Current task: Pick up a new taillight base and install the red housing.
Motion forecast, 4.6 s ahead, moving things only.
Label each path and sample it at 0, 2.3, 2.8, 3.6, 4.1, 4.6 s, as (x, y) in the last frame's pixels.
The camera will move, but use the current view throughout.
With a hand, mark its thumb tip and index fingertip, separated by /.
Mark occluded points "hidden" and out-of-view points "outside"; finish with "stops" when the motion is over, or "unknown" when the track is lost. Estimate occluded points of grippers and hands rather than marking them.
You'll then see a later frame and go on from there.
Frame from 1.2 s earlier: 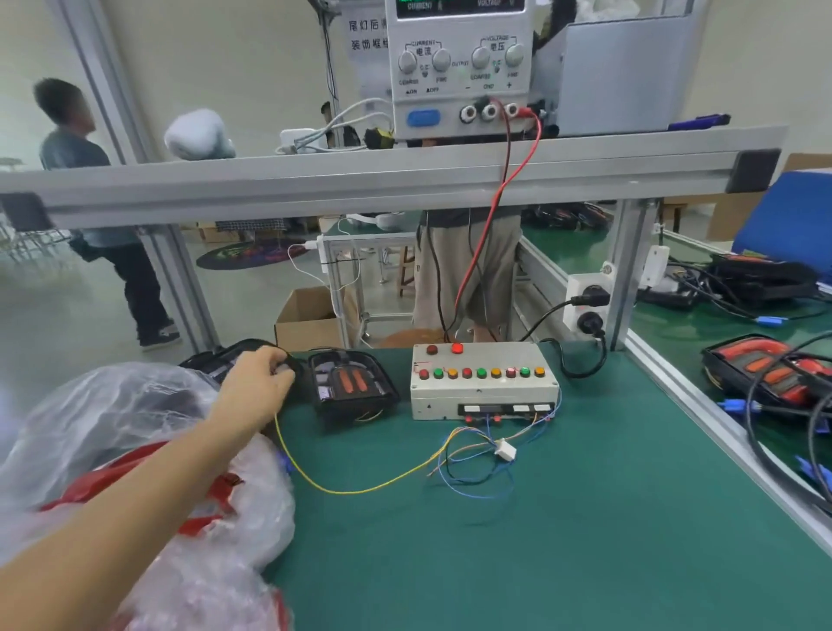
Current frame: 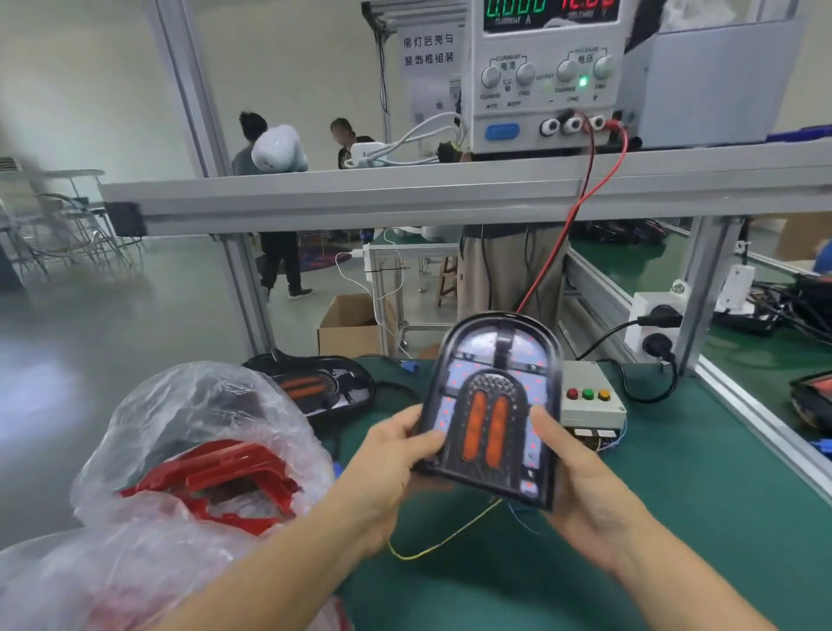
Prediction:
black taillight base with cable: (491, 410) hidden (670, 520) (672, 520) (670, 523) (675, 529)
curved red housing piece: hidden hidden hidden (177, 489) (240, 465) (469, 351)

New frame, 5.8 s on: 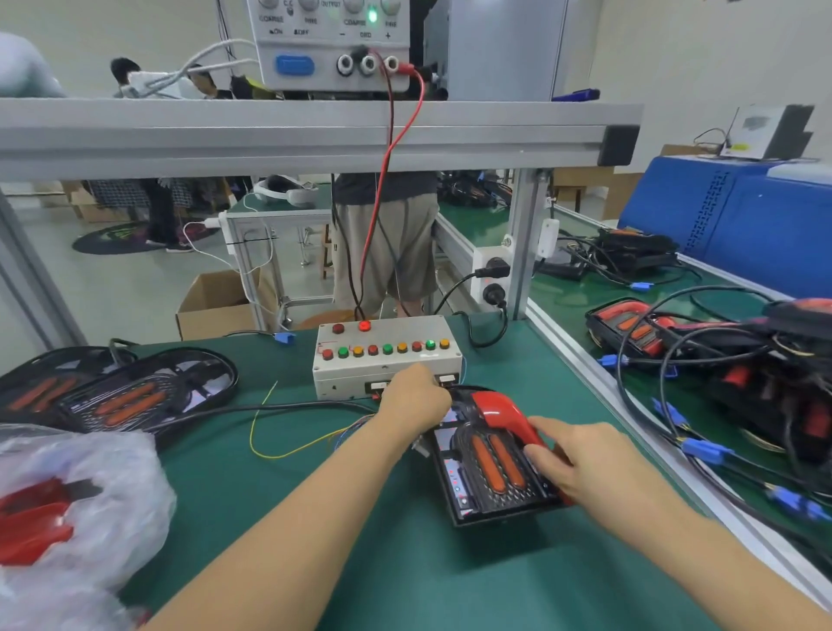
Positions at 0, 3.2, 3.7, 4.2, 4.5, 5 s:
black taillight base with cable: (497, 458) (495, 464) (495, 464) (495, 462) (489, 460) (497, 433)
curved red housing piece: (512, 420) (513, 441) (513, 441) (513, 441) (516, 431) (520, 417)
curved red housing piece: hidden (321, 391) (435, 426) (507, 391) (499, 415) (452, 435)
left hand: (427, 403)/(431, 413) (276, 359)/(293, 359) (480, 376)/(493, 385) (422, 405)/(410, 415) (429, 412)/(432, 417) (430, 382)/(451, 374)
right hand: (524, 439)/(524, 433) (516, 402)/(517, 386) (503, 400)/(469, 347) (522, 446)/(521, 421) (500, 459)/(490, 425) (471, 526)/(473, 464)

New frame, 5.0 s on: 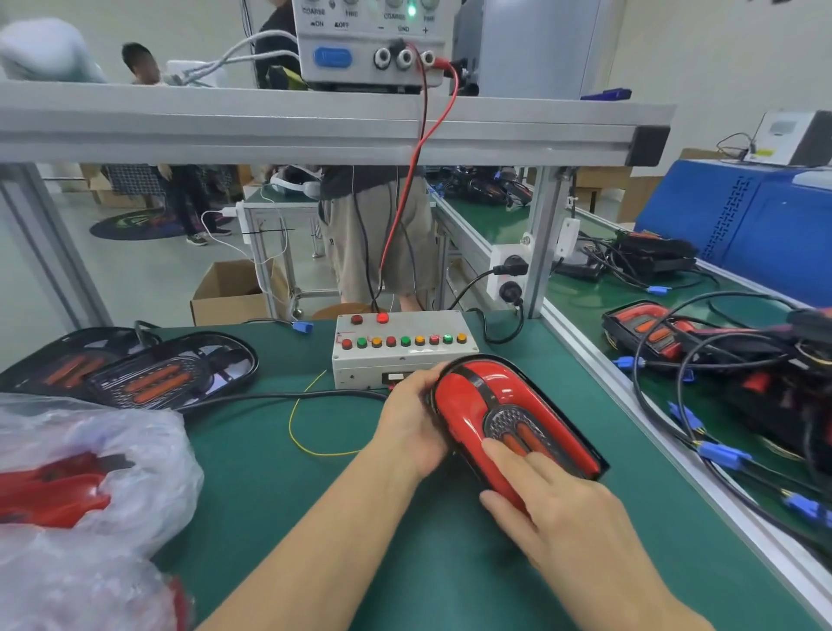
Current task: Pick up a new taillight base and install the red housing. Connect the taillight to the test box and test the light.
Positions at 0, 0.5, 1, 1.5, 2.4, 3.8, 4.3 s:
black taillight base with cable: (515, 427) (519, 427) (512, 417) (518, 422) (542, 413) hidden (588, 419)
curved red housing piece: (543, 410) (549, 413) (542, 382) (549, 389) (590, 397) hidden (622, 410)
curved red housing piece: (471, 427) (471, 427) (480, 428) (483, 430) (493, 412) hidden (545, 415)
left hand: (448, 374)/(470, 367) (472, 376)/(482, 372) (470, 377)/(461, 341) (473, 378)/(472, 358) (506, 383)/(520, 383) unknown
right hand: (487, 515)/(492, 455) (489, 528)/(491, 462) (539, 484)/(522, 456) (517, 507)/(515, 457) (643, 432)/(547, 421) unknown

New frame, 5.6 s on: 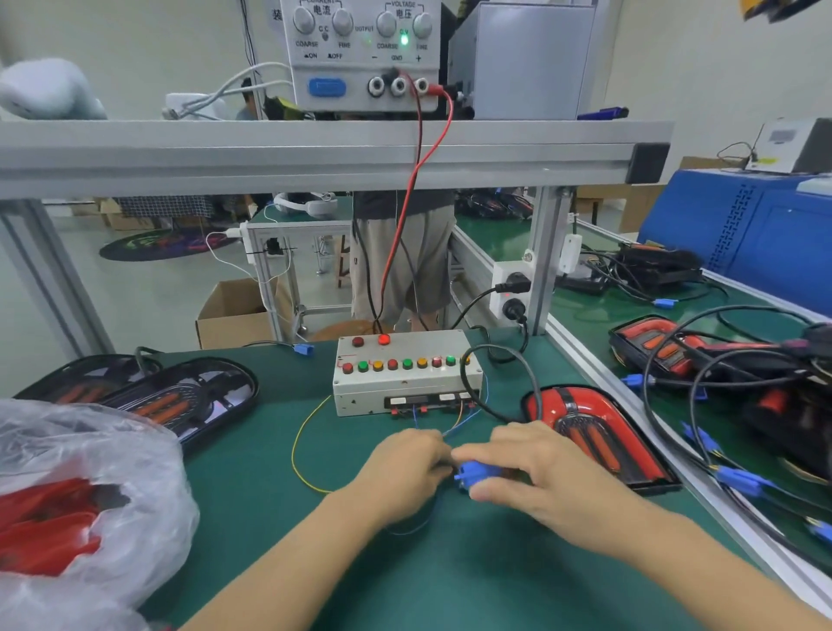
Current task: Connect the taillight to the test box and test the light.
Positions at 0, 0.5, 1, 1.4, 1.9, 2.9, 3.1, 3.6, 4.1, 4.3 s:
black taillight base with cable: (598, 438) (598, 438) (598, 438) (598, 438) (598, 438) (596, 447) (640, 430) (546, 418) stops
curved red housing piece: (629, 429) (629, 429) (629, 429) (629, 429) (629, 429) (632, 435) (681, 422) (580, 409) stops
curved red housing piece: (543, 407) (543, 407) (543, 407) (543, 407) (543, 407) (554, 440) (593, 418) (512, 404) (505, 408) (501, 413)
white connector with colored test wires: (445, 468) (421, 420) (414, 422) (411, 430) (373, 438) (364, 442) stops
left hand: (449, 456)/(451, 462) (408, 419)/(417, 419) (402, 422)/(411, 419) (412, 430)/(421, 429) (368, 435)/(377, 437) (509, 494)/(520, 424) (509, 490)/(516, 414) (547, 550)/(556, 512) (341, 380)/(353, 346) (320, 393)/(337, 355)
right hand: (463, 482)/(438, 453) (450, 425)/(452, 429) (438, 426)/(442, 432) (428, 432)/(435, 441) (484, 455)/(464, 427) (618, 436)/(608, 453) (666, 423)/(649, 437) (570, 401)/(551, 411) (571, 407)/(550, 420) (568, 410)/(546, 422)

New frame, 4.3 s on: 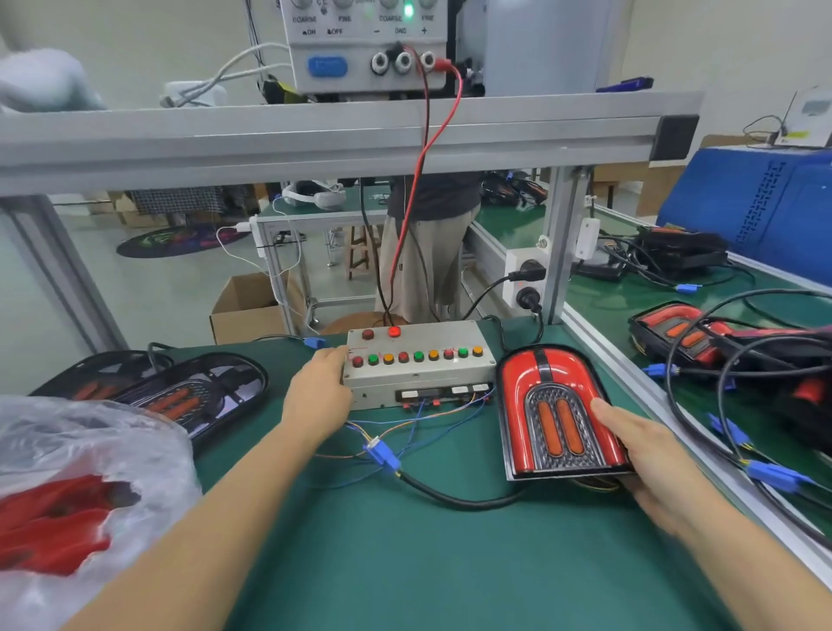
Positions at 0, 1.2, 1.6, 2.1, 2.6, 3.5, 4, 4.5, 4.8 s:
curved red housing piece: (594, 401) (604, 404) (608, 403) (604, 402) (608, 403) (614, 403) stops
left hand: (331, 388)/(346, 349) (344, 374)/(358, 350) (401, 396)/(402, 332) (467, 403)/(451, 336) (484, 402)/(458, 339) (465, 403)/(462, 343) (473, 398)/(463, 339) (460, 391)/(465, 341) (459, 388)/(466, 340)
right hand: (588, 403)/(564, 415) (625, 399)/(578, 415) (624, 401)/(579, 416) (619, 401)/(576, 420) (620, 401)/(575, 416) (625, 399)/(581, 416) (623, 401)/(579, 417) (625, 402)/(583, 413) (629, 402)/(585, 413)

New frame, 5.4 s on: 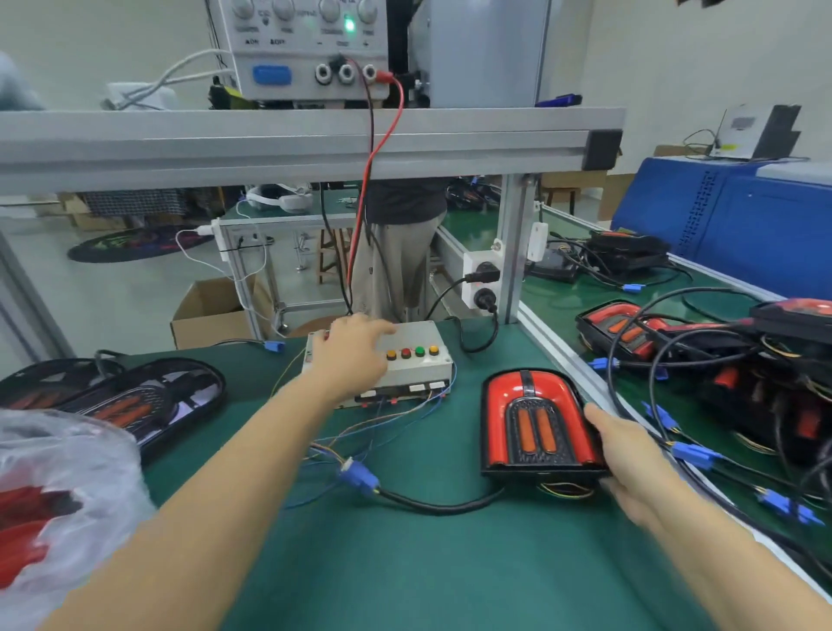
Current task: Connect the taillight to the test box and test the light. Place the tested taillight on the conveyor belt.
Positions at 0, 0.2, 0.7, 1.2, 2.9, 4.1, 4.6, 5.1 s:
black taillight base with cable: (538, 424) (532, 425) (530, 425) (530, 425) hidden hidden outside hidden
curved red housing piece: (575, 412) (566, 413) (564, 412) (564, 412) hidden hidden outside hidden
curved red housing piece: (497, 415) (491, 417) (487, 416) (487, 416) hidden hidden outside hidden
white connector with colored test wires: (346, 466) (338, 464) (326, 461) (311, 442) hidden (369, 479) stops
left hand: (372, 352)/(397, 318) (342, 450)/(375, 422) (351, 475)/(368, 460) (294, 490)/(322, 447) unknown
right hand: (580, 410)/(564, 430) (576, 403)/(563, 415) (350, 463)/(362, 473) (383, 443)/(409, 477) unknown

